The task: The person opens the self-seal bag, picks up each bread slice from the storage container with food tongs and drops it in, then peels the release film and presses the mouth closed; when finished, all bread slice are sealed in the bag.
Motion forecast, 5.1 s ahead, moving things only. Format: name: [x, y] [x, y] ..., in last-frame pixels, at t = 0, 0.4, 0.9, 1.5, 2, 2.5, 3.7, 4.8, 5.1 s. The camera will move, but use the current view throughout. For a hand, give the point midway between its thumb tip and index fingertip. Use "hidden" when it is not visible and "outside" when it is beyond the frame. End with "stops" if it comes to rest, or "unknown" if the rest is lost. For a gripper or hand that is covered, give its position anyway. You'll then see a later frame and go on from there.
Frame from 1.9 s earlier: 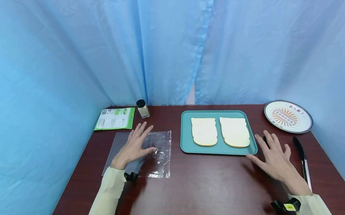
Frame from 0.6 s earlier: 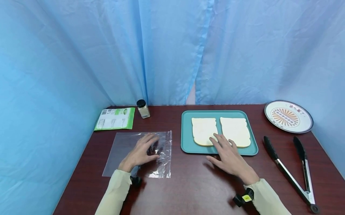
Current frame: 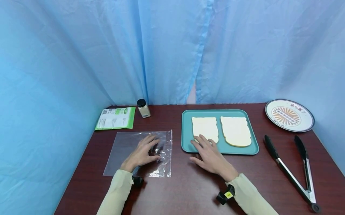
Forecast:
right hand: [193, 149] [181, 150] [173, 151] [169, 152] unknown

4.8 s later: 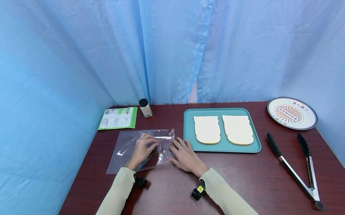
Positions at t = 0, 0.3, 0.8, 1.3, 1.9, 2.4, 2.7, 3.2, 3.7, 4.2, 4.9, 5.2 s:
right hand: [172, 152] [171, 152] [172, 152] [177, 150] [201, 148] [228, 151] [246, 152] [275, 156] [296, 159] [299, 162] stops

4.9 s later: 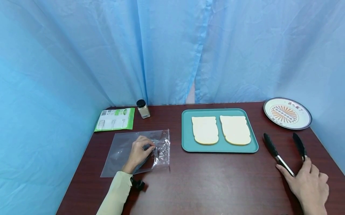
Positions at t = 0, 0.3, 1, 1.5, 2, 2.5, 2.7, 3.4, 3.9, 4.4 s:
black-tipped metal food tongs: [294, 166] [294, 166] [298, 165] [282, 165] [266, 164] [257, 165] [255, 164] [250, 161] stops
right hand: [295, 162] [295, 161] [299, 162] [284, 159] [267, 158] [256, 160] [253, 161] [248, 158] [247, 156] [249, 158]

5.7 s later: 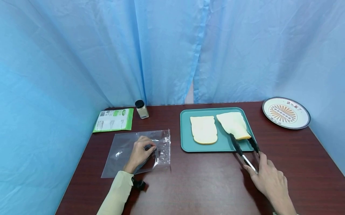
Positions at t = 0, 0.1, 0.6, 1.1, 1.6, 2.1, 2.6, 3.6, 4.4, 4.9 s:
black-tipped metal food tongs: [255, 161] [256, 161] [255, 162] [251, 163] [241, 164] [229, 165] [222, 166] hidden [208, 164] [204, 162]
white bread slice: [234, 125] [233, 125] [230, 126] [220, 129] [205, 135] [191, 143] [183, 148] hidden [170, 155] [165, 154]
right hand: [254, 158] [255, 158] [256, 160] [250, 162] [239, 162] [229, 166] [222, 166] unknown

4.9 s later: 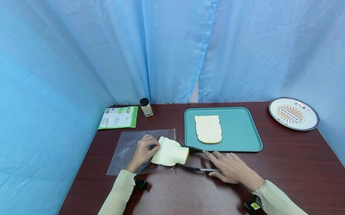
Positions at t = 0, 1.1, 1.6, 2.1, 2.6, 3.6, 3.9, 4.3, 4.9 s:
black-tipped metal food tongs: [208, 162] [202, 158] [201, 157] [199, 156] [197, 156] [194, 156] stops
white bread slice: [169, 153] [165, 152] [164, 152] [162, 152] [160, 151] stops
right hand: [208, 162] [203, 159] [203, 158] [201, 158] [198, 156] [196, 156] stops

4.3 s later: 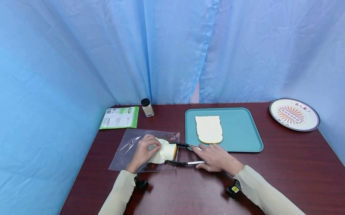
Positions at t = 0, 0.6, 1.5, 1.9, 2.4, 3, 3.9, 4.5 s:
black-tipped metal food tongs: [194, 155] [194, 155] [191, 154] [190, 154] [190, 153] [187, 153] [185, 152] [184, 152]
white bread slice: [158, 151] [158, 151] [156, 150] [155, 150] [155, 150] [153, 150] stops
right hand: [195, 155] [195, 155] [192, 154] [191, 154] [191, 155] [189, 154] [186, 152] [184, 153]

